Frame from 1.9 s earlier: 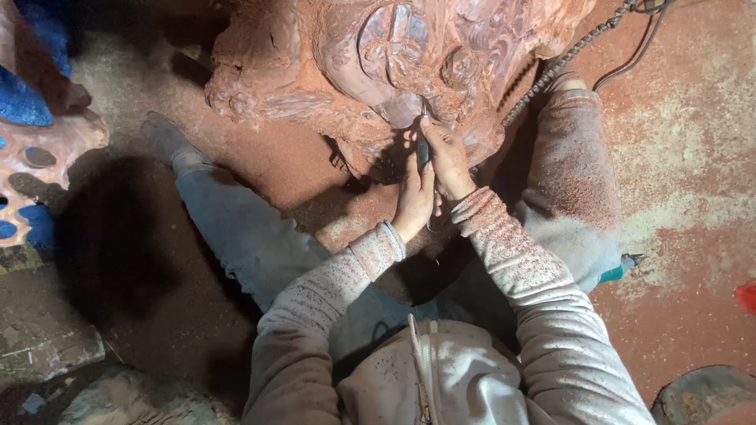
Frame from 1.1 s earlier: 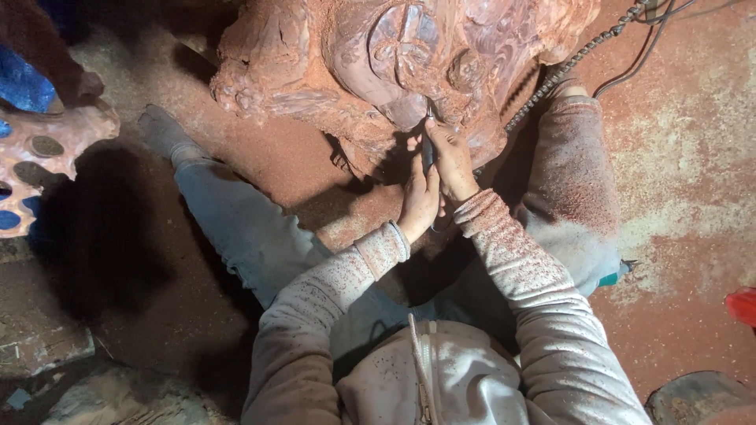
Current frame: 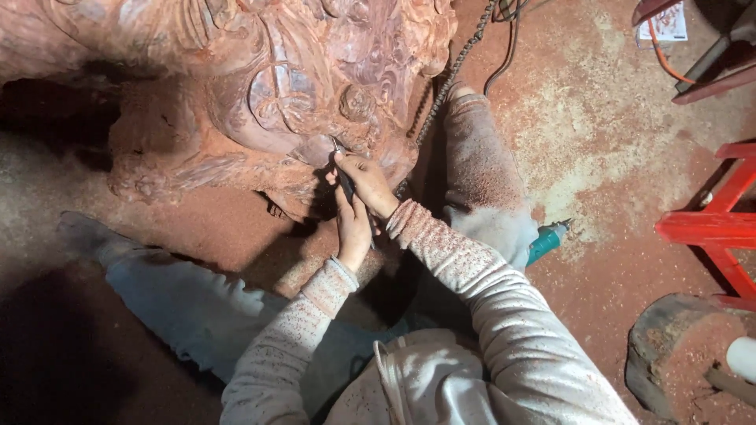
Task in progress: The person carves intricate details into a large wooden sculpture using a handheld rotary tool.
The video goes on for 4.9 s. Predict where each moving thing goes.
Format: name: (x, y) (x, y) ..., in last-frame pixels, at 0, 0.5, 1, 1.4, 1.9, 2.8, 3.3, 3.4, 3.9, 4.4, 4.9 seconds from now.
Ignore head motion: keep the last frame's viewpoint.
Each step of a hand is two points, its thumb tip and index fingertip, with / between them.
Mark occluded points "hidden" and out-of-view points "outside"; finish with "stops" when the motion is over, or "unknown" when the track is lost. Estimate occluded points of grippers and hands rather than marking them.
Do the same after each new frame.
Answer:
dark pen-shaped rotary carving tool: (347, 185) (349, 185) (351, 191) (348, 188) (349, 186) (348, 185) (349, 188) (350, 188) (349, 184) (351, 184) (351, 208)
left hand: (352, 195)/(352, 185) (355, 195)/(352, 183) (358, 200)/(355, 188) (361, 197)/(349, 184) (358, 195)/(351, 181) (361, 194)/(352, 180) (361, 200)/(352, 187) (360, 201)/(350, 187) (362, 198)/(351, 182) (365, 196)/(350, 182) (363, 219)/(355, 209)
right hand: (338, 153)/(337, 174) (333, 154)/(334, 176) (335, 160)/(334, 180) (336, 157)/(333, 176) (334, 154)/(333, 174) (332, 155)/(330, 175) (334, 156)/(335, 175) (338, 162)/(339, 180) (331, 154)/(332, 176) (334, 157)/(333, 177) (336, 187)/(343, 207)

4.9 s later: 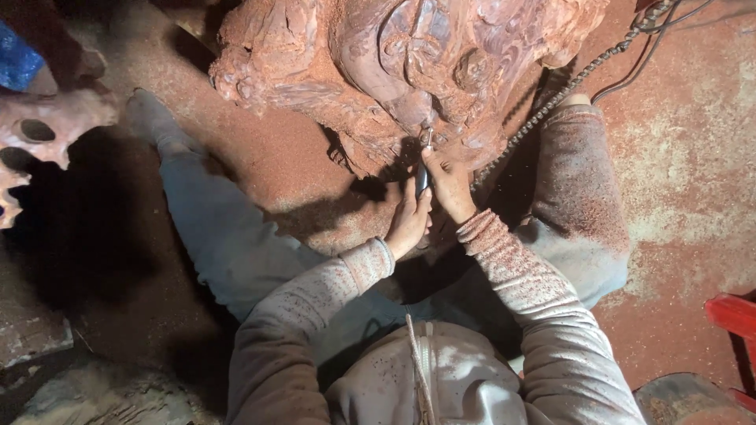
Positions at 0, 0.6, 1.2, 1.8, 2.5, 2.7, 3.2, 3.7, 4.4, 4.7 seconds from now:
left hand: (427, 192)/(421, 179) (426, 202)/(409, 165) (436, 197)/(415, 161) (434, 197)/(413, 161) (436, 197)/(415, 163) (434, 195)/(413, 161) (435, 193)/(414, 160) (433, 191)/(413, 155) stops
right hand: (422, 150)/(418, 173) (415, 150)/(424, 171) (418, 146)/(428, 163) stops

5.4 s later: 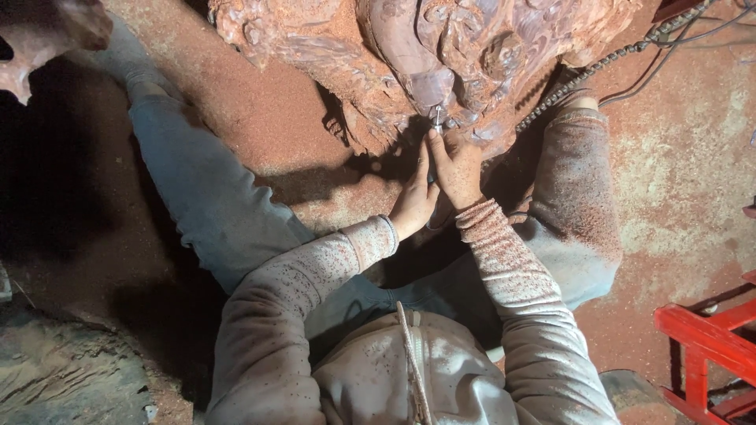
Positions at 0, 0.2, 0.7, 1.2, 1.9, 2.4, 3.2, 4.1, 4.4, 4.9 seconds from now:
left hand: (442, 181)/(425, 140) (442, 184)/(426, 140) (439, 184)/(424, 138) (442, 182)/(425, 138) (445, 175)/(430, 131) (446, 181)/(438, 135) (450, 176)/(438, 129) (445, 181)/(435, 138) (445, 181)/(435, 138) (438, 183)/(428, 142)
right hand: (433, 131)/(437, 151) (436, 131)/(438, 152) (433, 131)/(437, 153) (433, 128)/(437, 151) (440, 121)/(438, 141) (453, 120)/(449, 145) (446, 117)/(445, 139) (451, 127)/(449, 150) (453, 127)/(451, 150) (442, 129)/(444, 155)

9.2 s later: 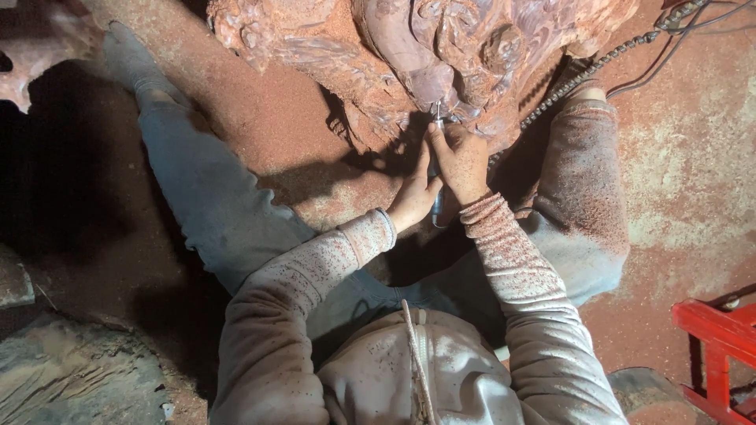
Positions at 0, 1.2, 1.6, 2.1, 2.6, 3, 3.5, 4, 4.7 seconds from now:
dark pen-shaped rotary carving tool: (435, 163) (426, 167) (423, 163) stops
left hand: (444, 181)/(424, 138) (434, 178)/(418, 143) (423, 173)/(414, 135) (429, 175)/(416, 137) (429, 175)/(413, 139) (430, 175)/(414, 138) (427, 176)/(414, 139) (428, 179)/(413, 143) (422, 177)/(415, 138)
right hand: (433, 126)/(439, 144) (424, 130)/(429, 148) (421, 126)/(428, 142) (423, 128)/(430, 142) (418, 130)/(429, 148) (418, 128)/(428, 147) (423, 129)/(430, 145) stops

